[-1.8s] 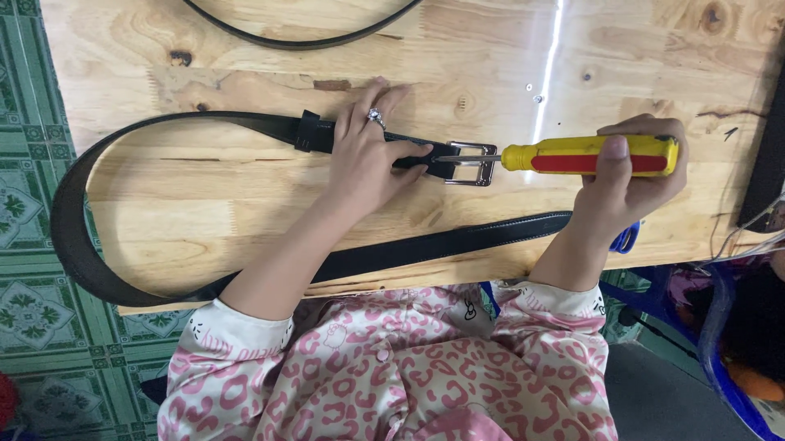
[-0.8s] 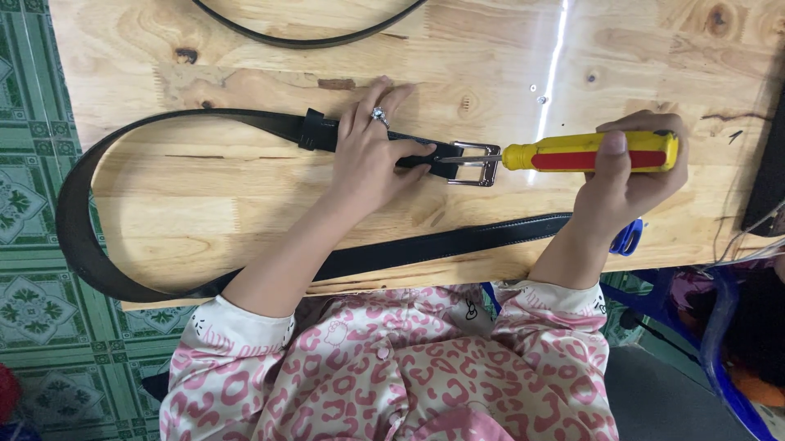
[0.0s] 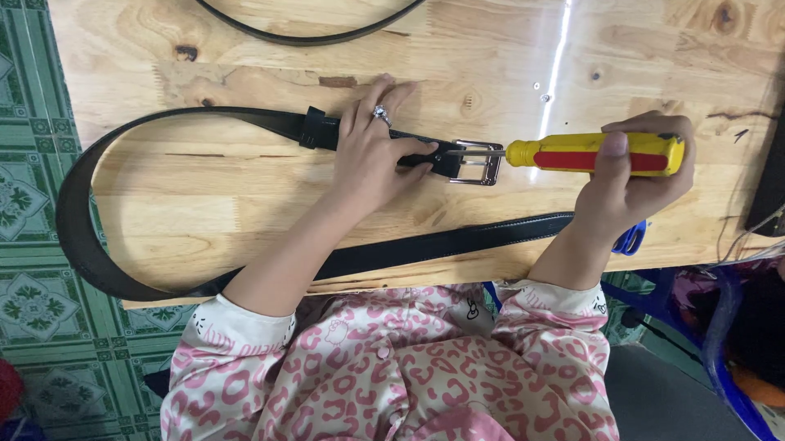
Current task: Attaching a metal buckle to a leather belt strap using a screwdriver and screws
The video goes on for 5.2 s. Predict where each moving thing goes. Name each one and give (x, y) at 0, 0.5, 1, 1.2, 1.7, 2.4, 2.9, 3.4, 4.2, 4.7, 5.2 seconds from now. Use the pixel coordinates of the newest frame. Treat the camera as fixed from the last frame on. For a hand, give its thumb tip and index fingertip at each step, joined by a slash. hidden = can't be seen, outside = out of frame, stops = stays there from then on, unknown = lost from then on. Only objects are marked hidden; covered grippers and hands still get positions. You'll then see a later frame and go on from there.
black leather belt with silver pin buckle: (290, 125) (290, 125) (291, 124) (293, 123) (294, 124) (293, 124) (294, 123) (312, 138) (335, 164) (335, 164) (325, 169)
yellow and red screwdriver: (568, 153) (572, 162) (568, 155) (568, 156) (544, 170) (548, 171) (539, 169) (532, 195) (561, 167) (554, 200) (572, 200)
left hand: (435, 162)/(432, 150) (435, 161)/(434, 150) (436, 162)/(435, 150) (437, 161)/(436, 149) (435, 163)/(439, 151) (436, 164)/(439, 153) (444, 158)/(443, 138) (443, 158)/(434, 85) (556, 187)/(554, 106) (572, 199)/(555, 158) (565, 207)/(521, 94)
right hand: (621, 128)/(625, 133) (628, 139)/(634, 146) (619, 130)/(622, 141) (616, 129)/(627, 139) (626, 215)/(583, 154) (620, 218)/(564, 132) (558, 177)/(554, 138) (511, 210)/(539, 164) (595, 199)/(623, 125) (567, 279)/(568, 156) (564, 224)/(585, 159)

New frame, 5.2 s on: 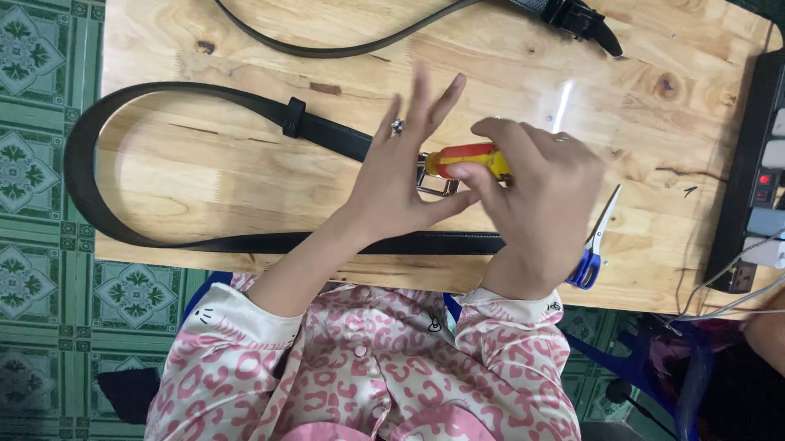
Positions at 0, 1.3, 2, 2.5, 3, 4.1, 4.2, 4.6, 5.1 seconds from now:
yellow and red screwdriver: (464, 162) (463, 151) (448, 174) (452, 165) (477, 157) (461, 149) (456, 137) (469, 154) (441, 165)
left hand: (479, 189)/(427, 76) (467, 178)/(476, 158) (461, 203)/(494, 156) (482, 166)/(473, 157) (465, 179)/(454, 165) (462, 138)/(464, 135) (460, 163)/(466, 140) (479, 157)/(482, 94) (463, 187)/(464, 163)
right hand: (448, 171)/(481, 137) (489, 157)/(454, 152) (448, 185)/(436, 151) (434, 169)/(440, 130) (472, 122)/(458, 115) (442, 123)/(449, 149) (427, 132)/(431, 150) (512, 102)/(481, 136) (458, 111)/(476, 169)

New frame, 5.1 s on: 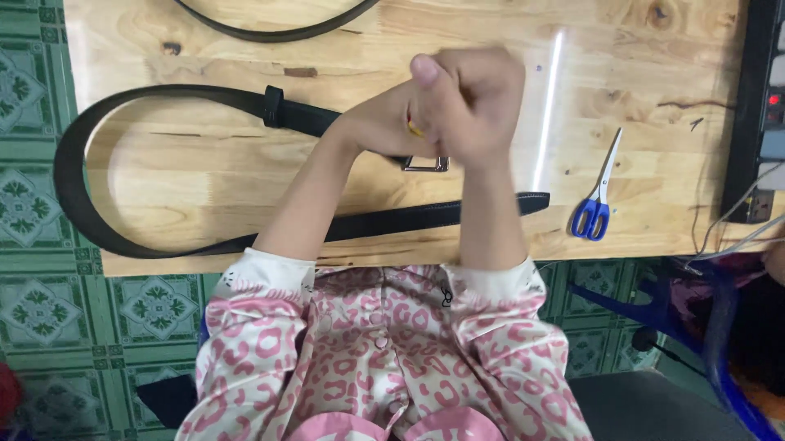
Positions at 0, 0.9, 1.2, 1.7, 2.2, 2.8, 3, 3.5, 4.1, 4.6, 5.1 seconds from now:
yellow and red screwdriver: (417, 126) (399, 129) (425, 135) (413, 131) (437, 152) (441, 131) (427, 129) (451, 142) (437, 141) (416, 159) (430, 186)
left hand: (447, 149)/(445, 123) (451, 141)/(449, 107) (460, 166)/(458, 115) (441, 163)/(439, 146) (447, 151)/(463, 119) (465, 139)/(454, 117) (461, 151)/(462, 124) (457, 164)/(446, 155) (462, 159)/(460, 124) (450, 194)/(458, 149) (380, 204)/(407, 209)
right hand: (417, 59)/(449, 122) (412, 57)/(409, 131) (434, 77)/(423, 119) (431, 87)/(435, 150) (371, 157)/(428, 177) (416, 87)/(428, 134) (432, 57)/(455, 129) (396, 152)/(412, 171) (442, 97)/(427, 136) (425, 140)/(446, 187) (397, 158)/(425, 186)

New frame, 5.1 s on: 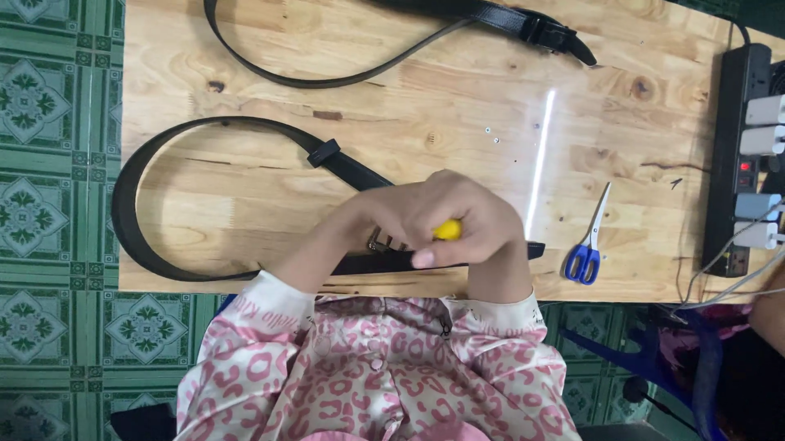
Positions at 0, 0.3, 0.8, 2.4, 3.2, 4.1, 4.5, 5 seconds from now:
yellow and red screwdriver: (446, 229) (438, 222) (472, 234) (479, 246) (474, 243) (478, 247) (482, 245) (484, 244)
left hand: (400, 242)/(424, 248) (455, 245)/(473, 208) (388, 239)/(438, 262) (482, 237)/(457, 243) (482, 237)/(461, 245) (483, 234)/(460, 247) (482, 233)/(460, 247) (475, 233)/(458, 250)
right hand: (422, 204)/(442, 229) (469, 212)/(455, 239) (431, 240)/(444, 248) (453, 284)/(471, 285) (445, 279)/(465, 284) (449, 281)/(464, 286) (455, 280)/(470, 283) (456, 276)/(467, 282)

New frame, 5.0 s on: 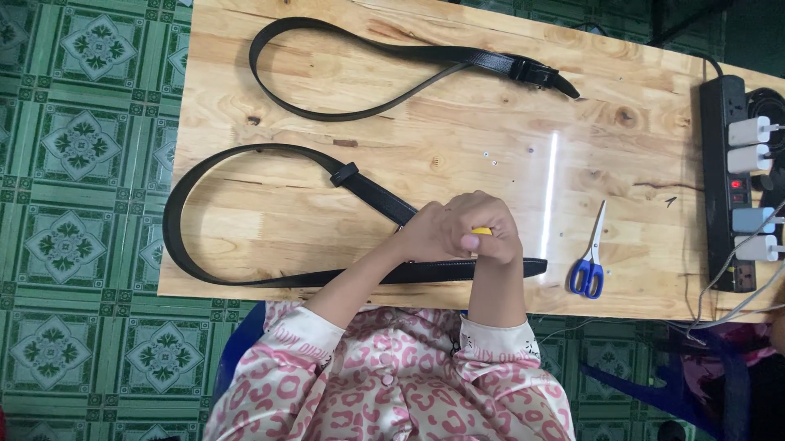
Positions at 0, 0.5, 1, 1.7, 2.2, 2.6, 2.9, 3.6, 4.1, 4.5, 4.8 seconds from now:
black leather belt with silver pin buckle: (330, 163) (336, 157) (338, 149) (324, 120) (304, 152) (299, 184) (312, 215) (323, 185) (249, 93) (243, 37) (257, 58)
yellow and red screwdriver: (481, 230) (462, 204) (487, 212) (502, 134) (474, 138) stops
left hand: (475, 228)/(461, 248) (444, 226)/(443, 203) (435, 227)/(449, 196) (430, 198)/(422, 187) (413, 229)/(404, 226) (404, 268)/(397, 257) (402, 285)/(409, 267) (421, 258)/(408, 248) (389, 185)/(393, 176) (356, 139)/(384, 110) (358, 139)/(382, 111)
right hand: (454, 247)/(466, 260) (486, 183)/(477, 178) (471, 203)/(513, 174) (539, 144)/(547, 137) (485, 171)/(498, 146) (436, 276)/(433, 284) (501, 271)/(492, 268) (478, 218)/(470, 229) (458, 162)/(453, 167) (462, 133)/(463, 142) (455, 173)/(452, 186)

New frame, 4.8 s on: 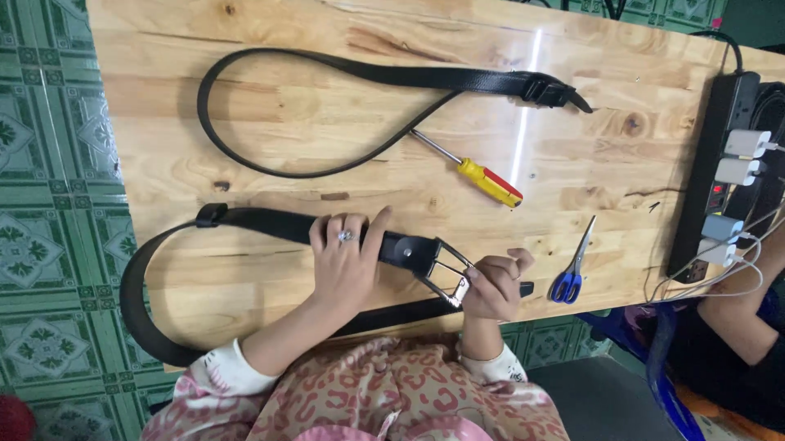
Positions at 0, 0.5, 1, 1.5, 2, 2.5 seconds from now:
black leather belt with silver pin buckle: (243, 217) (272, 239) (284, 276) (295, 407) (277, 282) (303, 258)
left hand: (362, 238)/(389, 211) (391, 264)/(414, 242) (308, 275)/(295, 237) (358, 425)/(366, 403) (236, 308)/(248, 307) (372, 251)/(384, 239)
right hand: (467, 266)/(462, 274) (471, 237)/(471, 229) (539, 338)/(537, 325) (360, 358)/(352, 344) (526, 329)/(536, 312) (455, 329)/(441, 339)

